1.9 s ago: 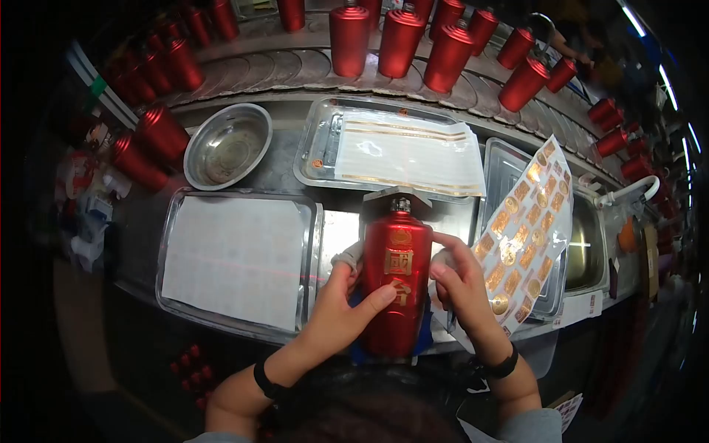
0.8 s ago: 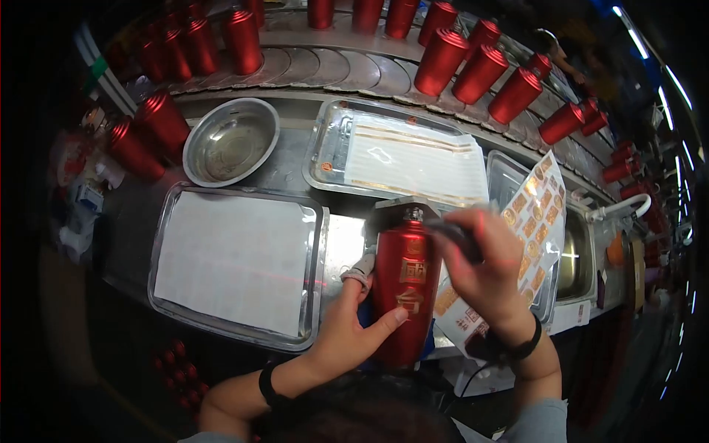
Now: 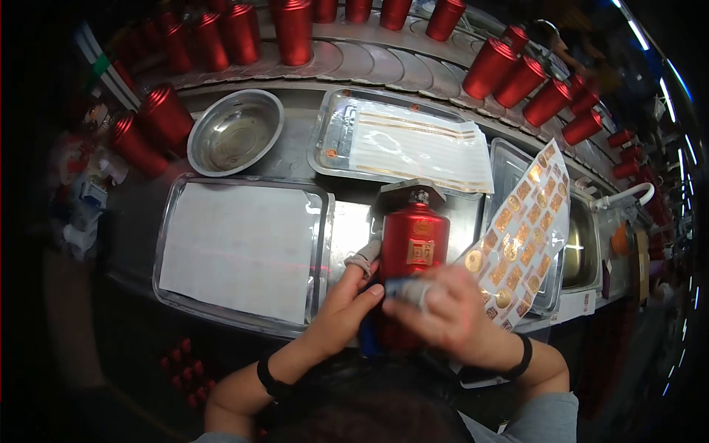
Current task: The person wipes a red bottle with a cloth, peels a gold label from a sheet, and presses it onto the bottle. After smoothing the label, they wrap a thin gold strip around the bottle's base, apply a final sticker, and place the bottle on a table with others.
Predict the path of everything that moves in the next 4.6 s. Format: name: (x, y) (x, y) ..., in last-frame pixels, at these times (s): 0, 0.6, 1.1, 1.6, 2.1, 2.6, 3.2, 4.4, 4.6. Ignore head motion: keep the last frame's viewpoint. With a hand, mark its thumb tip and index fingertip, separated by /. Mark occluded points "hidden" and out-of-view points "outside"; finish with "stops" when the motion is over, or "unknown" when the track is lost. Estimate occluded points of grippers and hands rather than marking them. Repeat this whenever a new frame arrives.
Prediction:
red bottle with gold characters: (413, 269) (415, 272) (431, 271) (421, 273) (425, 281) (424, 281) (423, 284) (418, 274) (419, 273)
dark blue scraper card: (403, 290) (472, 266) (476, 266) (477, 296) (463, 299) (464, 298) (470, 299) (460, 285) (475, 272)
left hand: (381, 288)/(378, 246) (409, 290)/(388, 245) (419, 292)/(427, 252) (423, 332)/(438, 308) (421, 282)/(432, 253) (408, 281)/(416, 247) (420, 282)/(434, 256) (414, 292)/(386, 242) (410, 294)/(381, 243)
right hand: (408, 317)/(392, 303) (469, 258)/(477, 253) (472, 259)/(482, 256) (471, 288)/(483, 279) (456, 291)/(470, 282) (457, 291)/(470, 281) (466, 292)/(478, 282) (457, 282)/(466, 267) (471, 268)/(478, 257)

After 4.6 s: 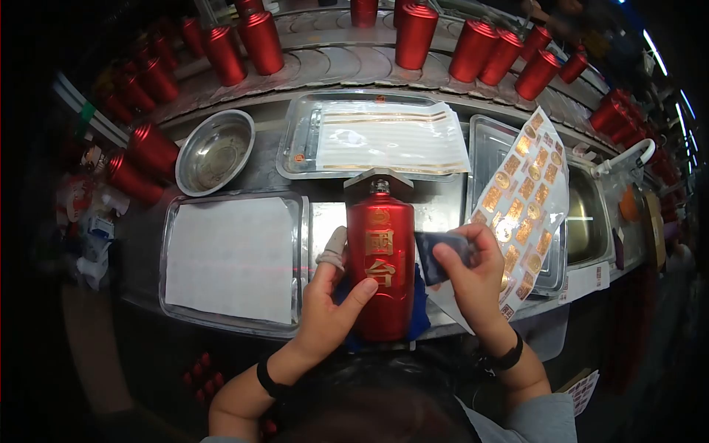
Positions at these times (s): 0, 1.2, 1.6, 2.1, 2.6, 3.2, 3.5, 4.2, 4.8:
dark blue scraper card: (441, 255) (559, 210) (549, 162) hidden hidden (600, 245) hidden hidden hidden
sheet of gold labels: (521, 206) (502, 221) (499, 223) (502, 226) (499, 226) (509, 221) stops
clear label strip with round gold seal: hidden hidden hidden (540, 125) (535, 125) (581, 215) (564, 232) (573, 230) (377, 345)
left hand: (371, 283)/(342, 235) (371, 289)/(352, 247) (369, 286)/(357, 262) (370, 288)/(356, 264) (368, 290)/(356, 260) (365, 290)/(355, 257) (360, 291)/(352, 258) (378, 295)/(356, 224) (324, 344)/(316, 286)
right hand: (434, 251)/(444, 238) (559, 186)/(562, 179) (551, 142)/(553, 128) (546, 120)/(547, 116) (539, 113)/(542, 115) (594, 223)/(597, 226) (564, 240)/(573, 240) (606, 234)/(605, 227) (457, 344)/(450, 340)

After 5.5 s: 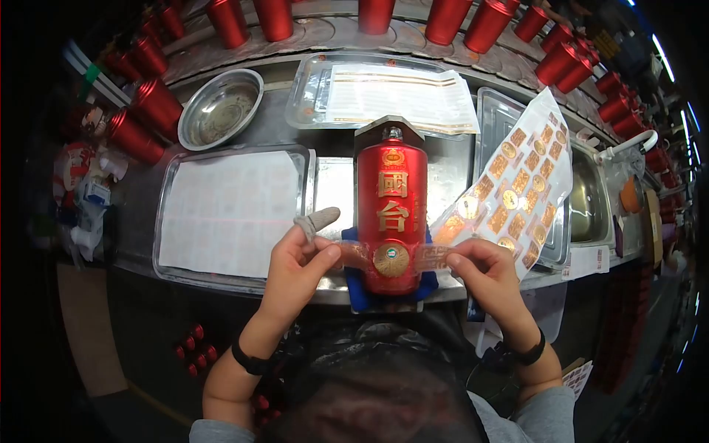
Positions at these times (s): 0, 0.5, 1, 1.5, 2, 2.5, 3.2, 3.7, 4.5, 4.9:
left hand: (336, 250)/(332, 214) (335, 242)/(333, 210) (372, 288)/(333, 196) (374, 291)/(370, 207) (381, 261)/(358, 196) (388, 256)/(359, 194) unknown
right hand: (449, 259)/(446, 259) (446, 252)/(441, 255) (419, 274)/(440, 227) (413, 280)/(427, 227) (416, 267)/(433, 227) (402, 259)/(433, 227) (415, 246)/(429, 226) (409, 263)/(430, 226) (410, 255)/(429, 224) (412, 247)/(427, 227)

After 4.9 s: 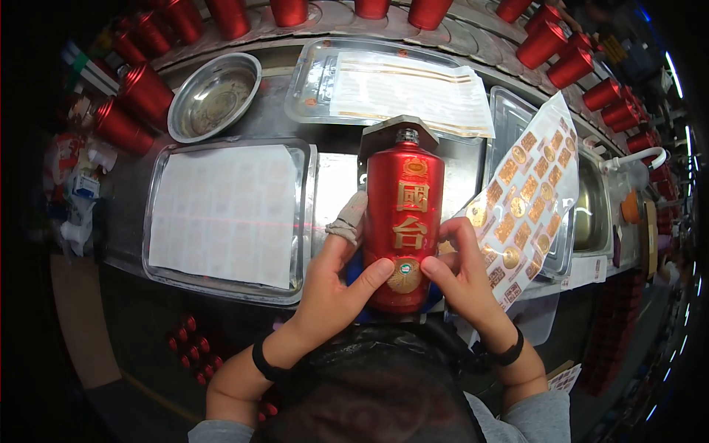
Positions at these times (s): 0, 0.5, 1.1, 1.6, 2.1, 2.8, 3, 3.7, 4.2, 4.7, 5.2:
left hand: (392, 263)/(362, 198) (399, 268)/(364, 198) (402, 275)/(366, 200) (399, 275)/(366, 201) (399, 265)/(365, 198) (398, 283)/(362, 205) (397, 282)/(362, 203) (387, 282)/(354, 210) (393, 290)/(360, 214) unknown
right hand: (420, 261)/(436, 238) (428, 260)/(438, 235) (427, 265)/(438, 236) (417, 265)/(437, 240) (416, 263)/(437, 240) (411, 281)/(435, 242) (413, 281)/(435, 243) (433, 276)/(439, 238) (418, 296)/(436, 240) (415, 301)/(436, 240) (416, 273)/(435, 240)

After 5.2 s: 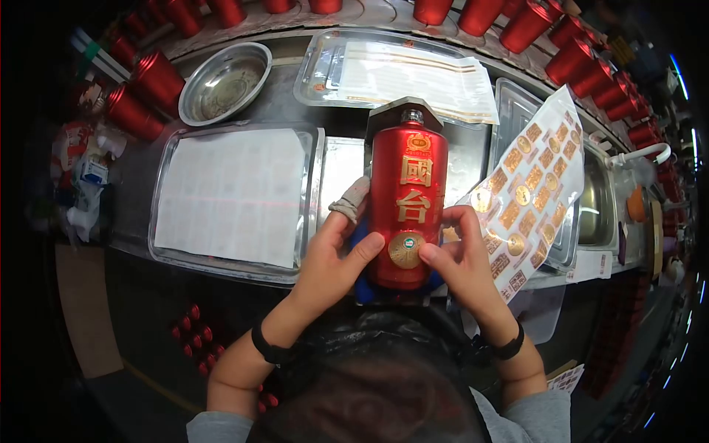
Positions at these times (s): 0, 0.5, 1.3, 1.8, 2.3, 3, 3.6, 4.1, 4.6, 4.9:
left hand: (385, 237)/(363, 183) (383, 232)/(364, 182) (399, 241)/(371, 180) (397, 273)/(364, 193) (401, 268)/(365, 189) (408, 270)/(366, 188) (388, 273)/(362, 205) unknown
right hand: (419, 249)/(439, 219) (420, 247)/(439, 220) (417, 242)/(437, 221) (420, 266)/(437, 231) (416, 275)/(436, 232) (421, 274)/(438, 230) (422, 276)/(439, 261) (426, 268)/(442, 256) (430, 268)/(441, 255) (421, 270)/(439, 258)

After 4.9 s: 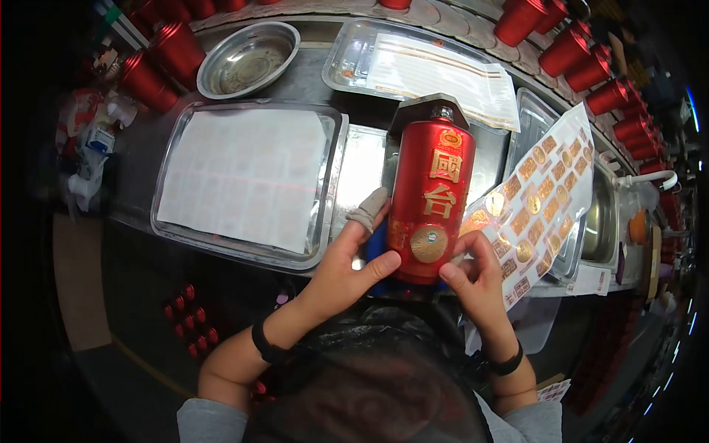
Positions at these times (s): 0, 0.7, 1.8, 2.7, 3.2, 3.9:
dark blue scraper card: hidden (513, 255) (475, 240) (417, 298) (415, 289) (455, 290)
left hand: (398, 257)/(381, 194) (408, 271)/(388, 198) (407, 272)/(385, 202) (394, 266)/(385, 204) (392, 265)/(385, 206) (408, 283)/(411, 232)
right hand: (437, 266)/(455, 256) (529, 226)/(516, 225) (467, 239)/(484, 228) (416, 320)/(407, 312) (411, 317)/(402, 311) (458, 303)/(464, 295)

